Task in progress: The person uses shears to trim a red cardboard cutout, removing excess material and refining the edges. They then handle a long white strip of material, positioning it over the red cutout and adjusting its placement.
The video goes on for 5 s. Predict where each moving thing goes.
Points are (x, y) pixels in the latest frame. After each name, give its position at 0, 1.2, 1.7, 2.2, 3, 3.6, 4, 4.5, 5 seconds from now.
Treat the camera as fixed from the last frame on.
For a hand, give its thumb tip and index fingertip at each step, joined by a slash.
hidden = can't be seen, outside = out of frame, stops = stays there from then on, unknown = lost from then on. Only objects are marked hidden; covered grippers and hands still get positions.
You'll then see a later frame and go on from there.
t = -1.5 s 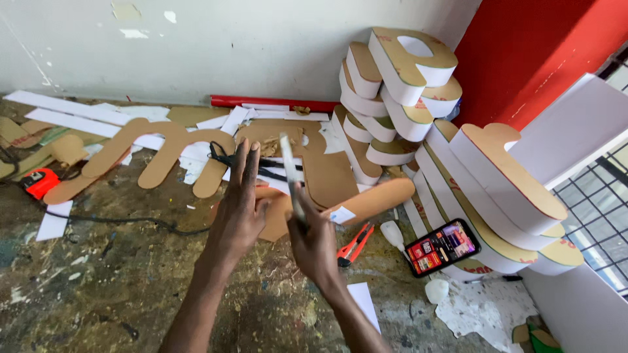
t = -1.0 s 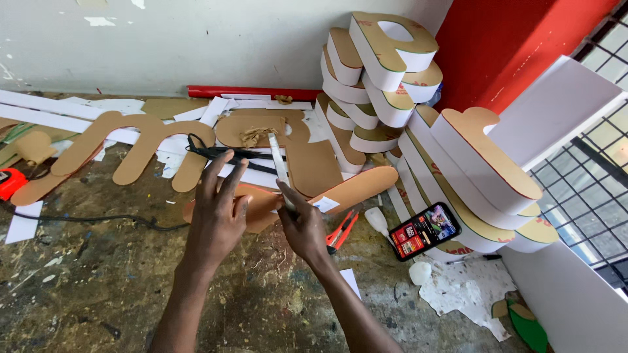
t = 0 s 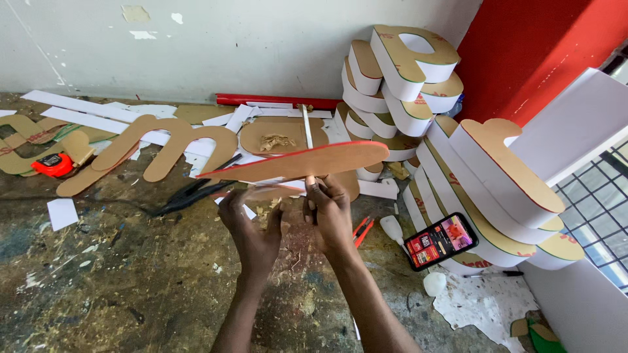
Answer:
red cutout with brown paper backing: (280, 176) (341, 163) (328, 167) (292, 163) (253, 173) (266, 178) (266, 179) (246, 181) (253, 189)
flat metal file: (308, 137) (341, 198) (336, 194) (330, 196) (322, 188) (315, 193) (346, 197) (353, 202) (380, 197)
left hand: (279, 205)/(250, 187) (326, 185)/(320, 179) (319, 183)/(315, 180) (300, 188)/(279, 177) (282, 196)/(261, 194) (291, 197)/(270, 201) (300, 202)/(280, 202) (292, 202)/(267, 192) (296, 220)/(277, 209)
right hand: (308, 180)/(304, 170) (347, 225)/(346, 203) (334, 217)/(337, 199) (327, 224)/(318, 213) (318, 226)/(317, 210) (303, 244)/(315, 210) (328, 235)/(328, 234) (346, 248)/(356, 221) (348, 243)/(344, 242)

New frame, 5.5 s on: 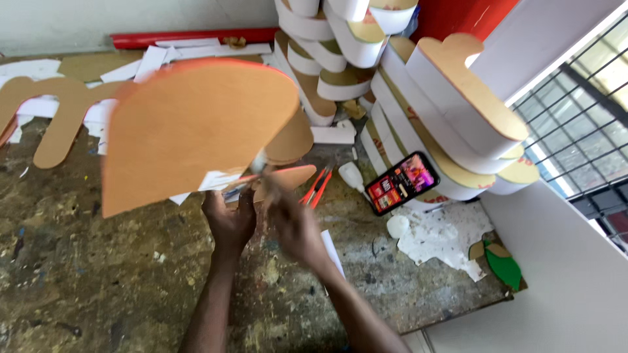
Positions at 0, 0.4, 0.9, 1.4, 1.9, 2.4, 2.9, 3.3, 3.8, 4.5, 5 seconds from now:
red cutout with brown paper backing: (211, 157) (164, 162) (161, 161) (175, 183) (172, 193) (176, 194) (179, 192) (201, 185) (203, 186) (204, 190) (238, 153)
flat metal file: (262, 169) (306, 154) (328, 151) (319, 118) (290, 141) (312, 123) (325, 132) (332, 112) (333, 106) (331, 117) (311, 127)
left hand: (250, 187)/(233, 185) (235, 180)/(210, 174) (226, 177)/(204, 167) (254, 196)/(237, 167) (269, 162)/(279, 150) (270, 166)/(273, 152) (274, 155)/(276, 147) (264, 144)/(267, 140) (266, 144)/(268, 135) (265, 152)/(267, 147) (247, 150)/(245, 147)
right hand: (267, 208)/(262, 198) (306, 194)/(314, 169) (316, 182)/(317, 163) (306, 163)/(305, 156) (295, 205)/(299, 174) (298, 180)/(314, 146) (312, 180)/(325, 152) (319, 159)/(328, 130) (312, 165)/(331, 134) (317, 163)/(324, 131) (299, 183)/(311, 146)

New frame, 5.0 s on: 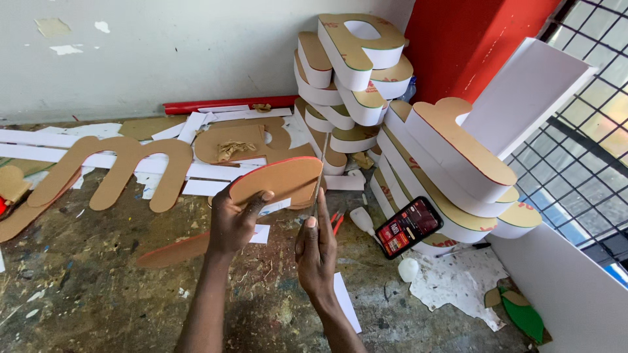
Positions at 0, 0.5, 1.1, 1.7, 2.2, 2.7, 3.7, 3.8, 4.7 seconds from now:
red cutout with brown paper backing: (260, 196) (252, 194) (255, 197) (251, 195) (251, 186) (253, 190) (249, 189) (249, 184) (250, 194)
flat metal file: (321, 175) (317, 167) (321, 160) (312, 197) (306, 189) (309, 186) (298, 207) (298, 204) (308, 196)
left hand: (268, 193)/(266, 192) (262, 185)/(254, 175) (264, 191)/(257, 185) (261, 187)/(254, 178) (260, 192)/(255, 185) (266, 190)/(260, 184) (263, 192)/(255, 184) (262, 187)/(254, 180) (263, 198)/(256, 188)
right hand: (311, 221)/(322, 190) (303, 221)/(314, 190) (317, 213)/(330, 182) (309, 230)/(313, 202) (309, 218)/(309, 190) (302, 215)/(310, 191) (293, 208)/(297, 197) (295, 218)/(301, 202) (310, 221)/(310, 201)

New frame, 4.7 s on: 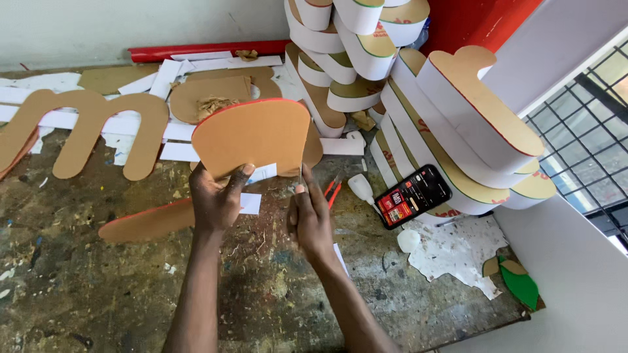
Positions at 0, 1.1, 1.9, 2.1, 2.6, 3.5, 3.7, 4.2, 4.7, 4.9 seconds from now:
red cutout with brown paper backing: (235, 161) (239, 157) (253, 243) (248, 243) (216, 269) (229, 288) (225, 288) (228, 278) stops
flat metal file: (303, 162) (294, 187) (317, 203) (316, 199) (320, 201) (319, 207) (322, 209) (318, 212) (325, 213) (317, 214)
left hand: (252, 166)/(242, 153) (255, 162)/(244, 149) (254, 254)/(272, 222) (239, 250)/(259, 211) (224, 266)/(215, 235) (240, 319)/(261, 262) (218, 308)/(257, 258) (232, 298)/(244, 261) (216, 288)/(232, 275) (216, 282)/(234, 271)
right hand: (306, 191)/(306, 167) (296, 193)/(292, 177) (315, 224)/(318, 199) (308, 225)/(318, 199) (322, 223)/(327, 202) (328, 244)/(333, 217) (329, 241)/(335, 216) (326, 244)/(331, 220) (332, 245)/(337, 222) (326, 246)/(330, 221)

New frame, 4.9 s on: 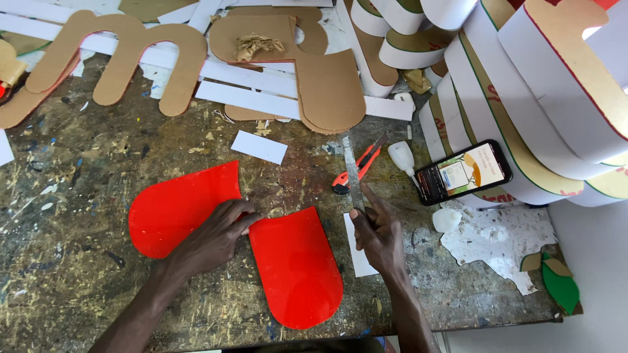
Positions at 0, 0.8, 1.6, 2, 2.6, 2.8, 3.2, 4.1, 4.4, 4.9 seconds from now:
red cutout with brown paper backing: (249, 229) (247, 210) (250, 240) (250, 240) (250, 240) (250, 240) (250, 240) (250, 240) (245, 241) (278, 178)
flat metal file: (352, 177) (354, 177) (368, 153) (367, 136) (375, 137) (388, 135) (390, 155) stops
short white rectangular offcut: (259, 147) (259, 147) (263, 139) (306, 182) (356, 241) (340, 220) (302, 172) (302, 49) outside outside
longer white rectangular offcut: (361, 245) (361, 245) (361, 245) (361, 245) (347, 230) (343, 225) (297, 164) (305, 26) outside outside
left hand: (240, 230)/(258, 222) (243, 211)/(256, 190) (270, 154)/(266, 130) (316, 191)/(315, 165) (350, 261)/(353, 224) (341, 233)/(337, 207) (314, 152)/(308, 154) (262, 180)/(250, 154) (251, 261)/(270, 228) (285, 188)/(279, 168)
right hand: (356, 213)/(363, 188) (356, 210)/(364, 185) (369, 189)/(380, 163) (371, 164)/(379, 142) (376, 162)/(380, 144) (382, 169)/(391, 146) (356, 185)/(352, 180) (320, 134)/(355, 96) (281, 289)/(267, 234) (334, 194)/(336, 166)

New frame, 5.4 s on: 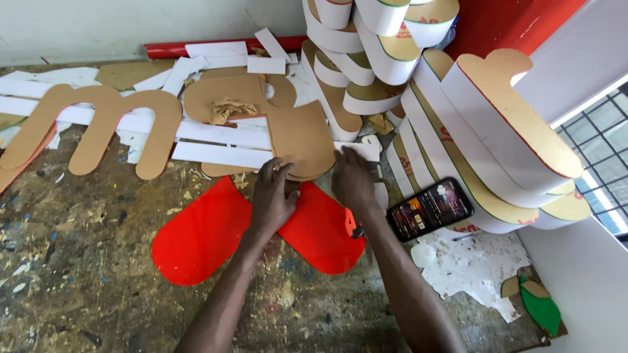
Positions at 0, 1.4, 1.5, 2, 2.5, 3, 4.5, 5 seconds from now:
long white strip: (137, 123) (172, 124) (172, 119) (172, 126) (170, 134) (164, 131) (136, 135) (136, 148)
left hand: (298, 191)/(294, 166) (260, 160)/(251, 152) (261, 162)/(251, 155) (245, 155)/(235, 150) (218, 153)/(202, 150) (230, 151)/(219, 148) (228, 154)/(234, 140) (233, 187)/(242, 169)
right hand: (337, 174)/(336, 153) (318, 162)/(315, 137) (313, 160)/(313, 134) (307, 166)/(304, 142) (307, 158)/(309, 146) (312, 170)/(305, 182) (324, 206)/(318, 202) (306, 211)/(315, 180)

